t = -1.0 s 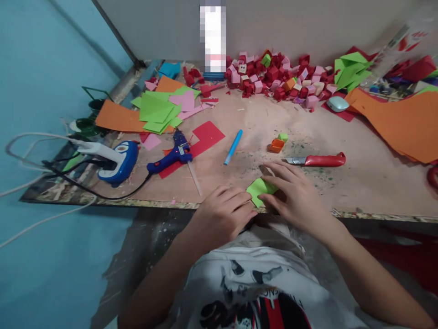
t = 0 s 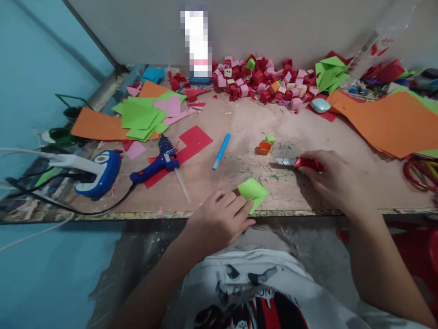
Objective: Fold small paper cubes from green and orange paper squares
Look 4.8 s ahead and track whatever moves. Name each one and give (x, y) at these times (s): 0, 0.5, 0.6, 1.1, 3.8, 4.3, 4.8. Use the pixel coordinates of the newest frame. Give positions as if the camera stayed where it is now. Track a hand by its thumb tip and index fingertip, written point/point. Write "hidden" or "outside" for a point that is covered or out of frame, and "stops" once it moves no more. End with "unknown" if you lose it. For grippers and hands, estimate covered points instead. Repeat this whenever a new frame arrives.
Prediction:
red utility knife: (306, 164) (284, 207) (281, 202) (285, 205) hidden (320, 178) (313, 177)
folded green paper: (252, 194) (255, 188) (256, 184) (248, 177) (242, 173) (245, 181) (253, 195)
left hand: (252, 220)/(251, 203) (253, 217)/(251, 203) (253, 217)/(251, 201) (256, 214)/(251, 197) (241, 182)/(241, 155) (241, 166)/(249, 156) (252, 216)/(249, 191)
right hand: (302, 166)/(300, 161) (283, 206)/(271, 204) (280, 199)/(269, 199) (283, 184)/(279, 190) unknown

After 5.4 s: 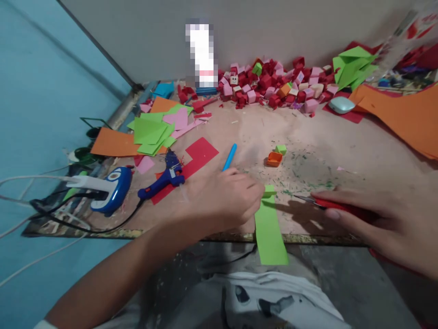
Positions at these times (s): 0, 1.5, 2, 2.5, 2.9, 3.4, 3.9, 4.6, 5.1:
red utility knife: (337, 207) hidden (311, 217) (353, 167) (353, 153) stops
folded green paper: (270, 228) (259, 209) (260, 210) (265, 211) (248, 187) (248, 191) (288, 196) (296, 196) (281, 197)
left hand: (258, 194)/(256, 198) (255, 212)/(256, 196) (255, 211)/(256, 198) (250, 200)/(242, 180) (246, 214)/(246, 193) (248, 221)/(247, 198) (229, 201)/(235, 188) (272, 192)/(277, 184) (276, 198)/(274, 191)

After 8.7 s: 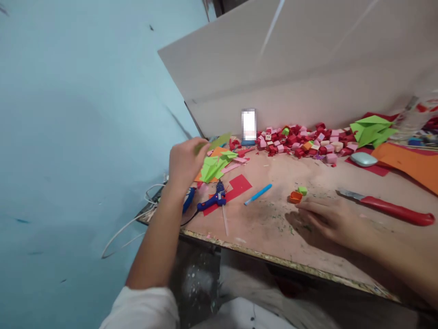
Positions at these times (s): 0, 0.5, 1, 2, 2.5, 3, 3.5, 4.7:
red utility knife: (386, 207) (390, 210) (391, 227) stops
long green paper strip: (216, 143) (292, 238) (291, 247) (291, 247) (283, 248) (237, 284) (222, 248) (285, 196)
small green paper offcut: hidden hidden hidden hidden (274, 203) (271, 204) (209, 164) hidden
left hand: (209, 150)/(211, 151) (307, 304)/(301, 262) (287, 256)/(284, 224) (289, 249)/(286, 213) (282, 254)/(284, 224) (229, 275)/(235, 274) (213, 237)/(215, 236) (286, 211)/(288, 184)
right hand: (306, 212)/(297, 213) (378, 218)/(371, 202) (382, 229)/(368, 218) unknown

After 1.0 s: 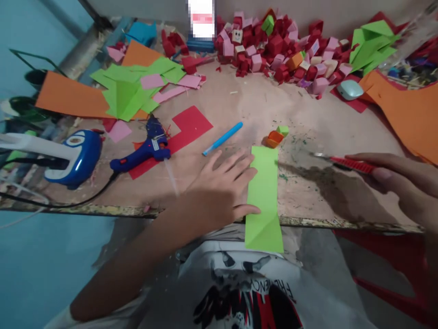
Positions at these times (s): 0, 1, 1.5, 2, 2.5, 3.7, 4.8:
long green paper strip: (264, 199) (265, 201) (259, 208) (194, 323) (163, 244) (266, 139) (266, 143)
small green paper offcut: hidden hidden (251, 151) (244, 151) (102, 67) hidden hidden
left hand: (258, 209)/(257, 174) (263, 203)/(261, 161) (258, 217)/(262, 177) outside/(190, 290) (135, 235)/(147, 222) (264, 161)/(270, 119) (274, 151)/(262, 125)

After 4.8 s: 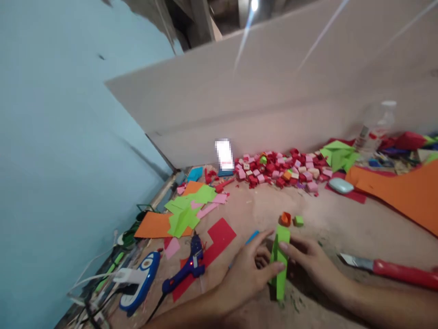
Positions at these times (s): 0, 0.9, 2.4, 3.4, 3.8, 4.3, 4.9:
long green paper strip: (280, 261) (285, 256) (286, 291) (284, 296) (284, 298) (287, 304) (284, 292)
left hand: (289, 270)/(275, 235) (295, 279)/(289, 291) (285, 264)/(279, 285) (283, 263)/(275, 285) (284, 264)/(275, 285) (286, 267)/(275, 287) (281, 261)/(273, 282)
right hand: (277, 248)/(271, 249) (278, 250)/(286, 262) (278, 282)/(284, 298) (281, 276)/(298, 302) (284, 267)/(291, 281) (286, 266)/(295, 282) (283, 271)/(289, 289)

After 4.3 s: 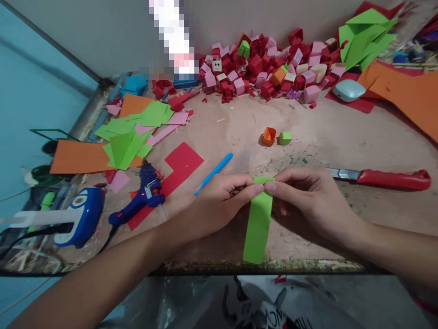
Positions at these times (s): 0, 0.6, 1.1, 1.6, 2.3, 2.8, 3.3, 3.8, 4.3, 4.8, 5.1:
long green paper strip: (259, 221) (256, 211) (258, 225) (203, 138) (258, 192) (257, 195) (257, 199) (260, 207) (262, 210) (259, 225) (209, 150)
left hand: (263, 186)/(246, 206) (257, 180)/(244, 202) (268, 196)/(257, 202) (194, 124)/(193, 143) (260, 176)/(252, 184) (262, 181)/(255, 198) (256, 178)/(252, 194) (260, 185)/(259, 201) (263, 180)/(258, 192) (262, 178)/(256, 187) (188, 116)/(193, 133)
right hand: (263, 185)/(271, 200) (259, 191)/(263, 207) (249, 209)/(272, 232) (256, 190)/(256, 214) (256, 187)/(268, 203) (253, 190)/(262, 206) (256, 187)/(263, 197) (261, 177)/(266, 191) (259, 181)/(263, 193) (252, 199)/(255, 211) (251, 201)/(259, 220)

